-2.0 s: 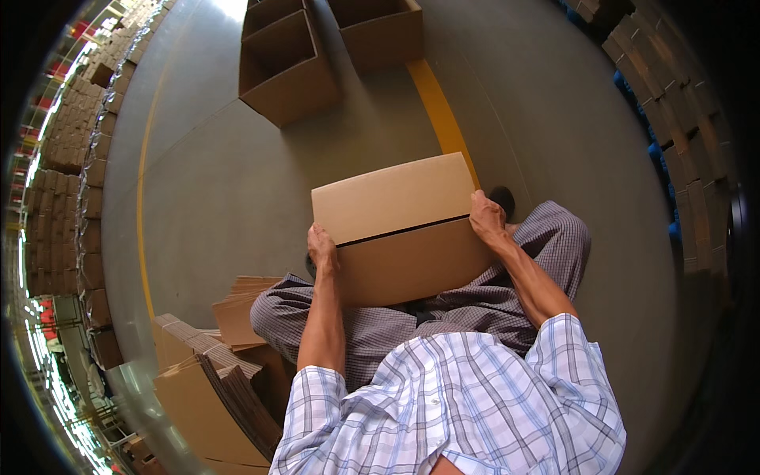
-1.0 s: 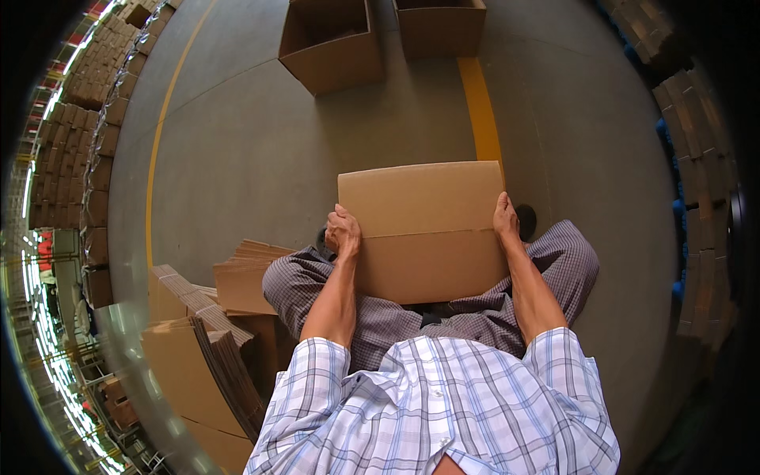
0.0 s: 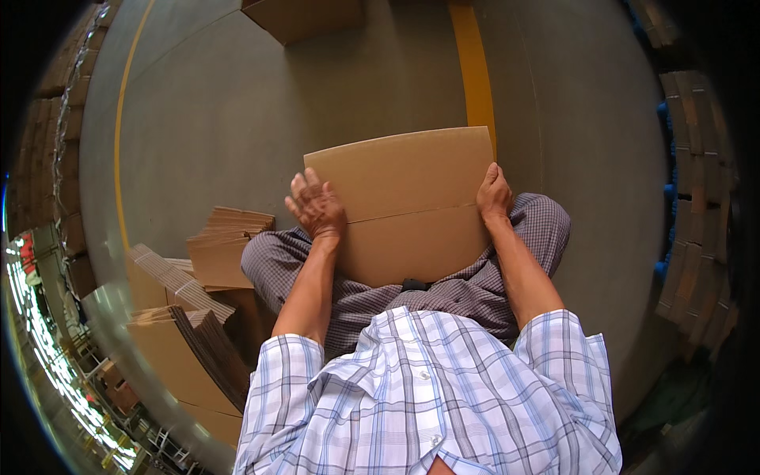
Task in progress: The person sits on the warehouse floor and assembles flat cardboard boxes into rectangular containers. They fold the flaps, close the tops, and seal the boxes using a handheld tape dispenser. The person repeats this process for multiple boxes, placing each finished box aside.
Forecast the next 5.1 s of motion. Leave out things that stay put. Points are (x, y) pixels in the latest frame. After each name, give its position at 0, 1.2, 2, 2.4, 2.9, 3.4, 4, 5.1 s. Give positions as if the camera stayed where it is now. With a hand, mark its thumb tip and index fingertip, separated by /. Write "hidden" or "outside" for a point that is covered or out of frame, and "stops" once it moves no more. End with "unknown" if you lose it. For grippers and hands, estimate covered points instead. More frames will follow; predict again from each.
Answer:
brown cardboard box with closed flaps: (406, 210) (445, 170) (406, 205) (421, 195) (430, 194) (425, 196) (425, 196) (410, 189)
blue tape dispenser with tape roll: hidden (329, 310) (236, 285) (399, 206) (424, 200) (430, 201) (429, 200) (443, 197)
left hand: (330, 183)/(313, 170) (353, 313)/(348, 311) (235, 297)/(224, 284) (382, 209)/(383, 194) (423, 200)/(413, 193) (435, 197)/(417, 191) (443, 196)/(411, 190) (461, 193)/(431, 183)
right hand: (494, 163)/(491, 166) (519, 151)/(520, 149) (497, 158)/(495, 158) (482, 153)/(479, 152) (495, 167)/(492, 162) (459, 179)/(446, 183) (493, 172)/(486, 180) (472, 173)/(479, 181)

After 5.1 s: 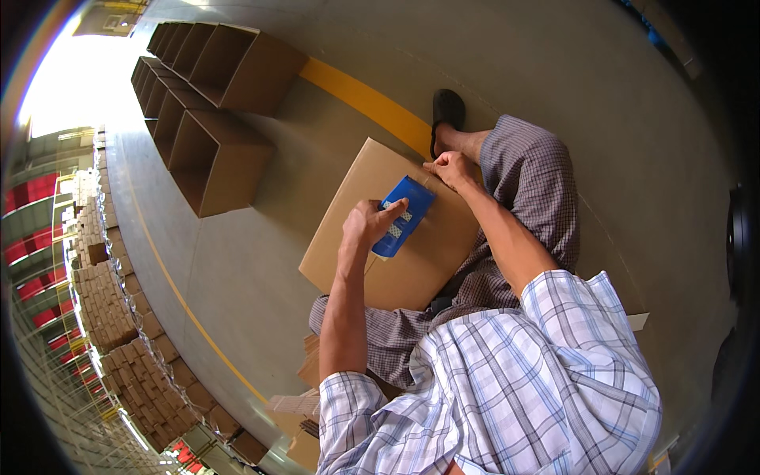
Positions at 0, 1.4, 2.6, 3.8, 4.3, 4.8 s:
brown cardboard box with closed flaps: (387, 228) (389, 225) (386, 241) (366, 258) (350, 276) (351, 282)
blue tape dispenser with tape roll: (401, 216) (359, 265) (322, 326) (314, 339) (317, 351) (328, 341)
left hand: (404, 202)/(389, 213) (380, 248)/(371, 254) (340, 320)/(337, 319) (357, 311)/(357, 309) (355, 317)/(353, 318) (367, 292)/(357, 300)
right hand: (423, 168)/(440, 163) (394, 158)/(419, 139) (405, 152)/(427, 129) (347, 259)/(336, 237) (347, 262)/(333, 245) (370, 298)/(368, 287)

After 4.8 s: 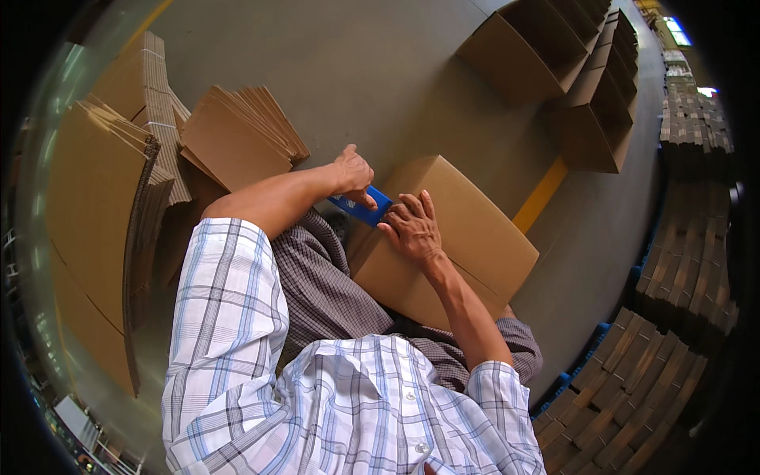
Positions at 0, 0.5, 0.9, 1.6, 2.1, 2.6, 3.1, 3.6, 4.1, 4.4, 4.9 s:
brown cardboard box with closed flaps: (445, 243) (453, 246) (461, 267) (459, 257) (460, 224) (473, 217) (469, 215) (494, 239) (491, 232) (488, 230) (497, 230)
blue tape dispenser with tape roll: (362, 203) (352, 159) (426, 225) (512, 309) (512, 309) (512, 309) (512, 309) (545, 294) (524, 266) (492, 244) (529, 305)
left hand: (373, 210)/(351, 186) (367, 131)/(337, 134) (406, 200)/(400, 180) (451, 172)/(453, 146) (401, 154)/(378, 141) (407, 160)/(385, 174) (427, 157)/(416, 155) (491, 257)/(490, 233) (459, 200)/(465, 163) (429, 182)/(427, 146) (446, 221)/(459, 179)
right hand: (382, 227)/(388, 218) (360, 226)/(379, 208) (369, 261)/(365, 253) (449, 308)/(434, 306) (479, 267)/(484, 263) (515, 255)/(511, 248) (494, 251)/(498, 250) (411, 275)/(433, 257) (413, 270)/(457, 229) (416, 271)/(454, 227) (429, 266)/(434, 254)

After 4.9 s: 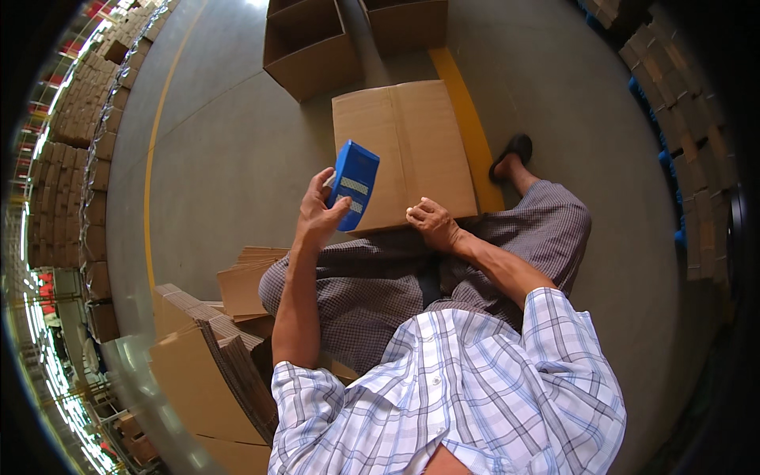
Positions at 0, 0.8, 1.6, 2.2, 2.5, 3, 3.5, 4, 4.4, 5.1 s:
brown cardboard box with closed flaps: (403, 154) (411, 139) (411, 139) (411, 139) (411, 139) (411, 139) (403, 143) stops
blue tape dispenser with tape roll: (350, 185) (394, 209) (410, 233) (358, 222) (362, 218) (358, 218) (357, 221) (310, 228) (299, 228) (328, 216)
left hand: (350, 199)/(332, 171) (376, 236)/(394, 212) (383, 254)/(376, 229) (355, 225)/(331, 222) (361, 223)/(338, 219) (364, 222)/(341, 219) (371, 216)/(350, 211) (316, 229)/(303, 221) (308, 227)/(292, 223) (330, 203)/(318, 213)
right hand: (419, 226)/(410, 216) (485, 206)/(497, 188) (460, 213)/(457, 214) (489, 186)/(490, 195) (488, 188)/(489, 198) (462, 241)/(467, 238) (445, 195)/(441, 204) (446, 192)/(448, 202) (449, 193)/(450, 202) (450, 198)/(451, 204)

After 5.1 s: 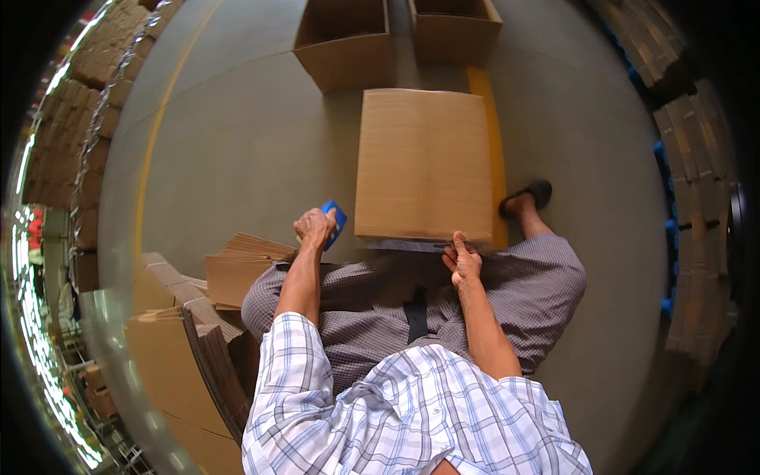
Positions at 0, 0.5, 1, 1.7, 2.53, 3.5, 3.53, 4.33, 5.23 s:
blue tape dispenser with tape roll: (329, 223) (436, 175) stops
left hand: (333, 209)/(319, 216) (430, 197)/(434, 186) (345, 204)/(352, 206) (365, 206)/(376, 204) (412, 235)/(412, 235) (403, 241)/(398, 245) (404, 242)/(400, 245) (374, 214)/(375, 207) (415, 237)/(413, 230)
right hand: (456, 233)/(456, 238) (461, 224)/(460, 226) (466, 220)/(463, 222) (479, 212)/(473, 215) (455, 238)/(458, 235) (453, 246)/(456, 247) (451, 250)/(455, 250) (492, 224)/(498, 210) (459, 227)/(462, 220)

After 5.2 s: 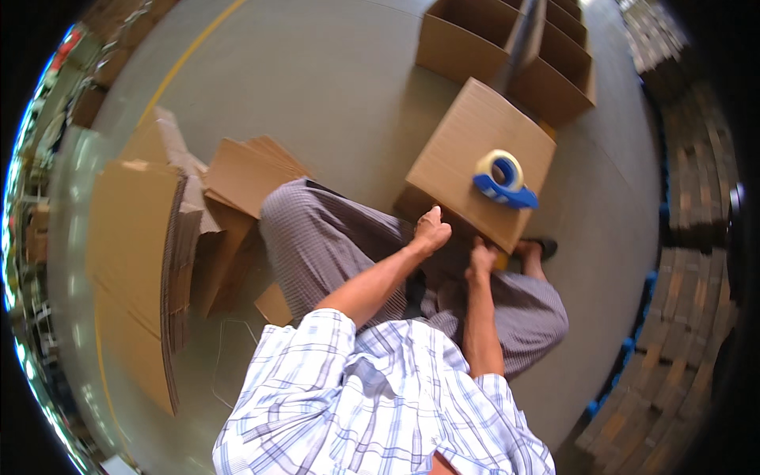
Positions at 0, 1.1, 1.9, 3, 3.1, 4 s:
brown cardboard box with closed flaps: (480, 164) (475, 171) (466, 214) (461, 228) (461, 228) (472, 216)
blue tape dispenser with tape roll: (502, 179) (502, 179) (480, 246) (406, 90) (404, 92) (405, 117)
left hand: (441, 225)/(440, 219) (408, 187)/(399, 198) (456, 269)/(481, 252) (422, 92)/(404, 77) (423, 94)/(404, 79) (422, 122)/(405, 113)
right hand: (477, 239)/(481, 236) (496, 250)/(494, 250) (505, 268)/(523, 253) (559, 215)/(556, 218) (557, 213)/(555, 216) (550, 211)/(545, 206)

